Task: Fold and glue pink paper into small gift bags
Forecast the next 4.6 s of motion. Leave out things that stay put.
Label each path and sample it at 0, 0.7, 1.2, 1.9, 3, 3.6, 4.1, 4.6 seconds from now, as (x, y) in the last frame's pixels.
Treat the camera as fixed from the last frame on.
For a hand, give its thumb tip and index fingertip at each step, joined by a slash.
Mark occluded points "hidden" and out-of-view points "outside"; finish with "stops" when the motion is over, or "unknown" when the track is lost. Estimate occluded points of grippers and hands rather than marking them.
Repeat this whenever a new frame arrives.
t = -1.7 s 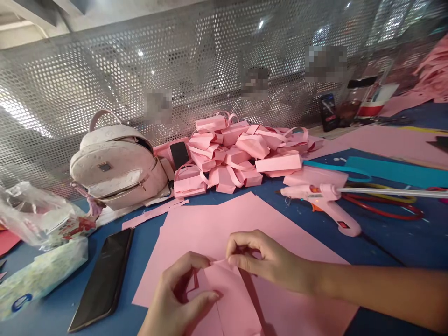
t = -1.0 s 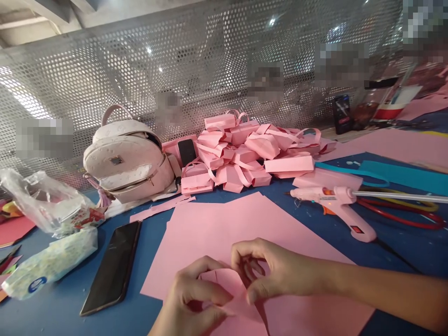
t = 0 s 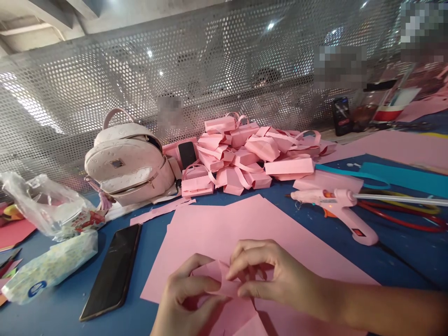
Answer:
partly folded pink paper bag: (231, 306) (236, 309) (243, 318) (237, 313) (229, 326) (223, 297) (227, 301) (230, 311)
left hand: (227, 290)/(233, 300) (235, 300)/(228, 307) (238, 319)/(235, 321) (230, 299)/(225, 303) (229, 293)/(224, 303) (197, 264)/(208, 247) (208, 266)/(207, 297) (209, 269)/(201, 304)
right hand: (234, 298)/(226, 282) (233, 281)/(235, 290) (224, 297)/(234, 297) (237, 286)/(250, 294) (236, 303)/(245, 304) (244, 267)/(258, 275) (238, 279)/(270, 282) (236, 278)/(264, 284)

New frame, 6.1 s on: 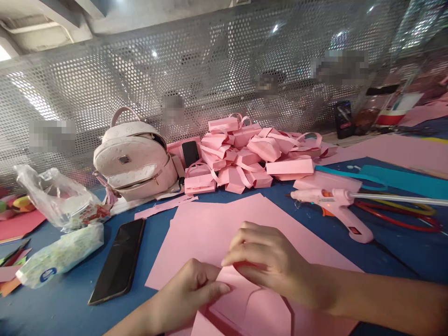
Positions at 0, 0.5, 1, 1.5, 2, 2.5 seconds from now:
left hand: (234, 282)/(206, 296) (234, 284)/(204, 296) (230, 275)/(204, 294) (228, 274)/(202, 300) (230, 267)/(204, 295) (232, 269)/(201, 298)
right hand: (233, 260)/(224, 267) (235, 265)/(230, 278) (241, 267)/(232, 277) (229, 268)/(231, 265) (223, 273)/(237, 273) (227, 267)/(244, 272)

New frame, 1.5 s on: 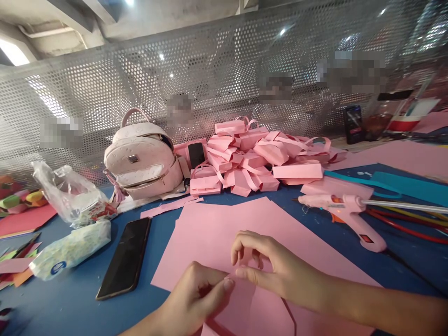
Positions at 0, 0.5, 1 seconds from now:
right hand: (236, 271)/(238, 268) (230, 276)/(244, 276) (234, 270)/(251, 276)

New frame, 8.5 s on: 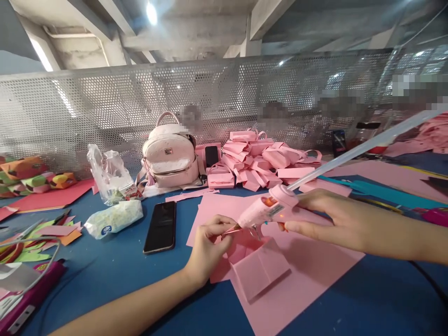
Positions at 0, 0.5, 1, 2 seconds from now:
pink hot glue gun: (274, 207) (266, 210) stops
left hand: (236, 231)/(245, 232) (238, 232)/(228, 234) (237, 235)/(225, 237) (240, 233)/(226, 237)
right hand: (281, 219)/(277, 221) (272, 227)/(259, 219) (272, 231)/(256, 210) (274, 229)/(257, 218)

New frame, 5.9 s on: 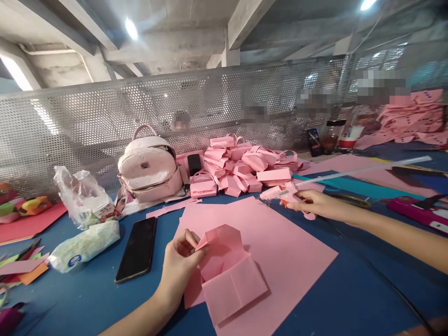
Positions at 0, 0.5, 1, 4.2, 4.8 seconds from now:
partly folded pink paper bag: (230, 275) (235, 261) (228, 250) (213, 238) (228, 256)
pink hot glue gun: (288, 195) (301, 199) stops
left hand: (210, 244)/(195, 254) (216, 236)/(202, 246) (213, 219)/(206, 231) (233, 249)/(239, 252) (236, 238)/(243, 242)
right hand: (283, 199)/(295, 210) (311, 207)/(314, 206) unknown

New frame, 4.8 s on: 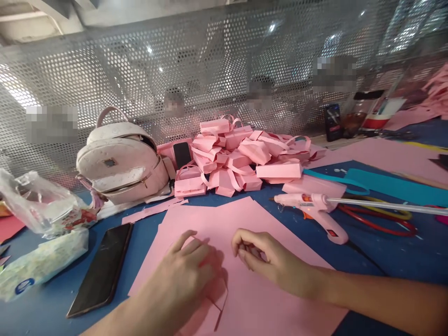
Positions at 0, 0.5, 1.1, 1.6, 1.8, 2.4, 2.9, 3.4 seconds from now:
partly folded pink paper bag: (202, 299) (189, 297) (167, 304) (181, 264) (193, 237) (217, 234) (192, 234) (171, 251)
left hand: (217, 269)/(226, 275) (203, 268)/(207, 264) (187, 274)/(187, 264) (179, 235)/(169, 235) (178, 217)/(173, 221) (195, 236)/(202, 251) (167, 228)/(172, 235) (147, 237)/(144, 240)
right hand: (240, 254)/(238, 260) (241, 253)/(240, 258) (239, 257)/(239, 264) (235, 253)/(243, 258) (241, 240)/(241, 247) (252, 255)/(253, 237) (250, 242)/(245, 228) (238, 297)/(222, 286)

